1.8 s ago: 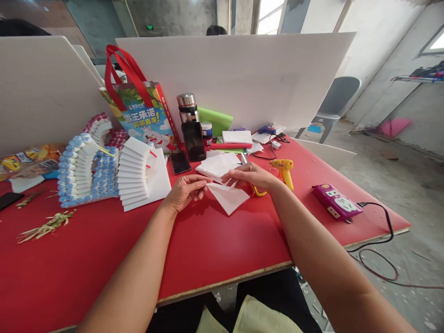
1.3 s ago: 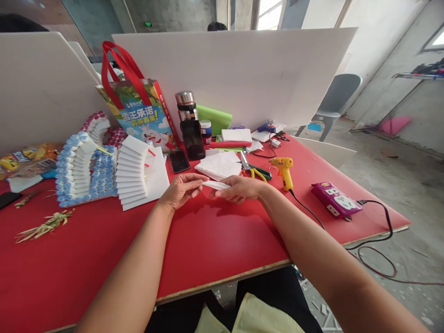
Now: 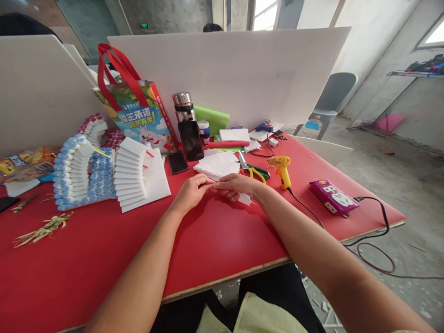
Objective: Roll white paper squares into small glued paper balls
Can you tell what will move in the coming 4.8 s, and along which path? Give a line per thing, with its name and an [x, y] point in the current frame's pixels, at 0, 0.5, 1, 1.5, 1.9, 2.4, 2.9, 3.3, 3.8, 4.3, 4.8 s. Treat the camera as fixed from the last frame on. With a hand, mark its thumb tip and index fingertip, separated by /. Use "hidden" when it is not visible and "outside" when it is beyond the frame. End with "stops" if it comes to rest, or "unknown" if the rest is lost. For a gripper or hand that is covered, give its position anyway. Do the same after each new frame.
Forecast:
white paper square: [234, 193] [237, 193] [215, 182] [216, 182] [228, 190] [213, 180] [224, 188] [231, 194] [233, 196] [232, 193] [232, 192]
left hand: [216, 184]/[217, 187] [214, 180]/[220, 180] [211, 178]/[215, 186] [218, 186]/[215, 192] [215, 185]/[214, 192] [210, 179]/[212, 191] [215, 181]/[212, 190] [211, 184]/[212, 187] [216, 182]/[221, 176] [217, 178]/[219, 184] [216, 178]/[220, 182]
right hand: [213, 185]/[220, 189] [218, 181]/[223, 182] [217, 184]/[219, 190] [217, 186]/[223, 190] [217, 184]/[221, 188] [217, 183]/[220, 190] [219, 182]/[221, 184] [216, 181]/[220, 183] [219, 179]/[221, 180] [215, 176]/[219, 181] [214, 175]/[220, 180]

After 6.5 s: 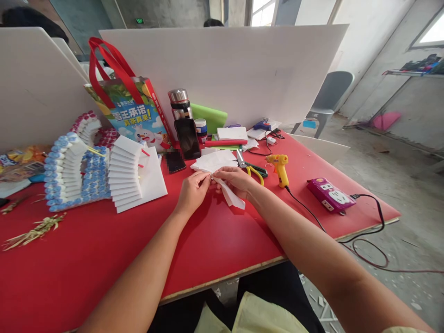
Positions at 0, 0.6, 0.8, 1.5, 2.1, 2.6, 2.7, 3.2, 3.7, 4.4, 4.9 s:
left hand: [212, 177]/[216, 179] [213, 177]/[212, 183] [211, 176]/[212, 175] [212, 178]/[216, 180] [209, 174]/[211, 174] [210, 175]/[214, 175] [210, 175]/[213, 172] [212, 175]/[214, 172] [211, 175]/[214, 173] [211, 174]/[212, 171] [212, 174]/[216, 168]

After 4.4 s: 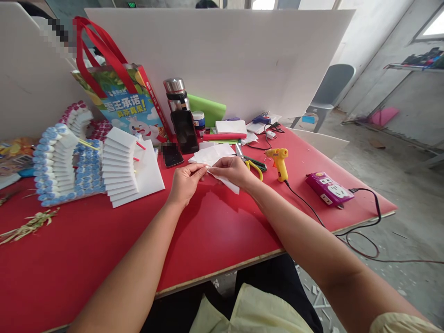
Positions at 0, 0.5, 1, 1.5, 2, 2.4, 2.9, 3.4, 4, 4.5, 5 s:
white paper square: [225, 180] [224, 181] [227, 182] [226, 176] [227, 175] [224, 176] [214, 168] [219, 180] stops
right hand: [209, 170]/[215, 173] [213, 166]/[215, 171] [211, 168]/[214, 173] [218, 161]/[208, 173] [217, 159]/[213, 168] [209, 166]/[209, 173] [213, 168]/[216, 175] [211, 168]/[213, 176] [212, 166]/[212, 173] [213, 168]/[214, 174] [213, 170]/[214, 175]

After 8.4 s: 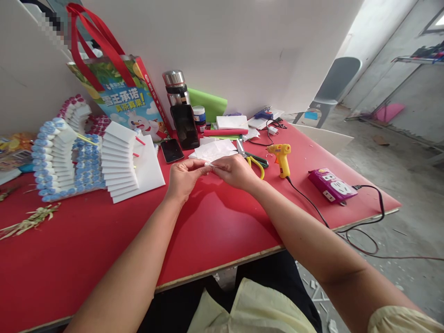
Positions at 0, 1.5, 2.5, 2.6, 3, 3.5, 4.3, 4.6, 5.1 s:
right hand: [213, 168]/[212, 174] [213, 165]/[219, 178] [212, 164]/[214, 171] [212, 164]/[213, 170] [210, 167]/[212, 172] [214, 157]/[211, 165] [212, 165]/[214, 168] [211, 169]/[213, 170] [210, 169]/[213, 174]

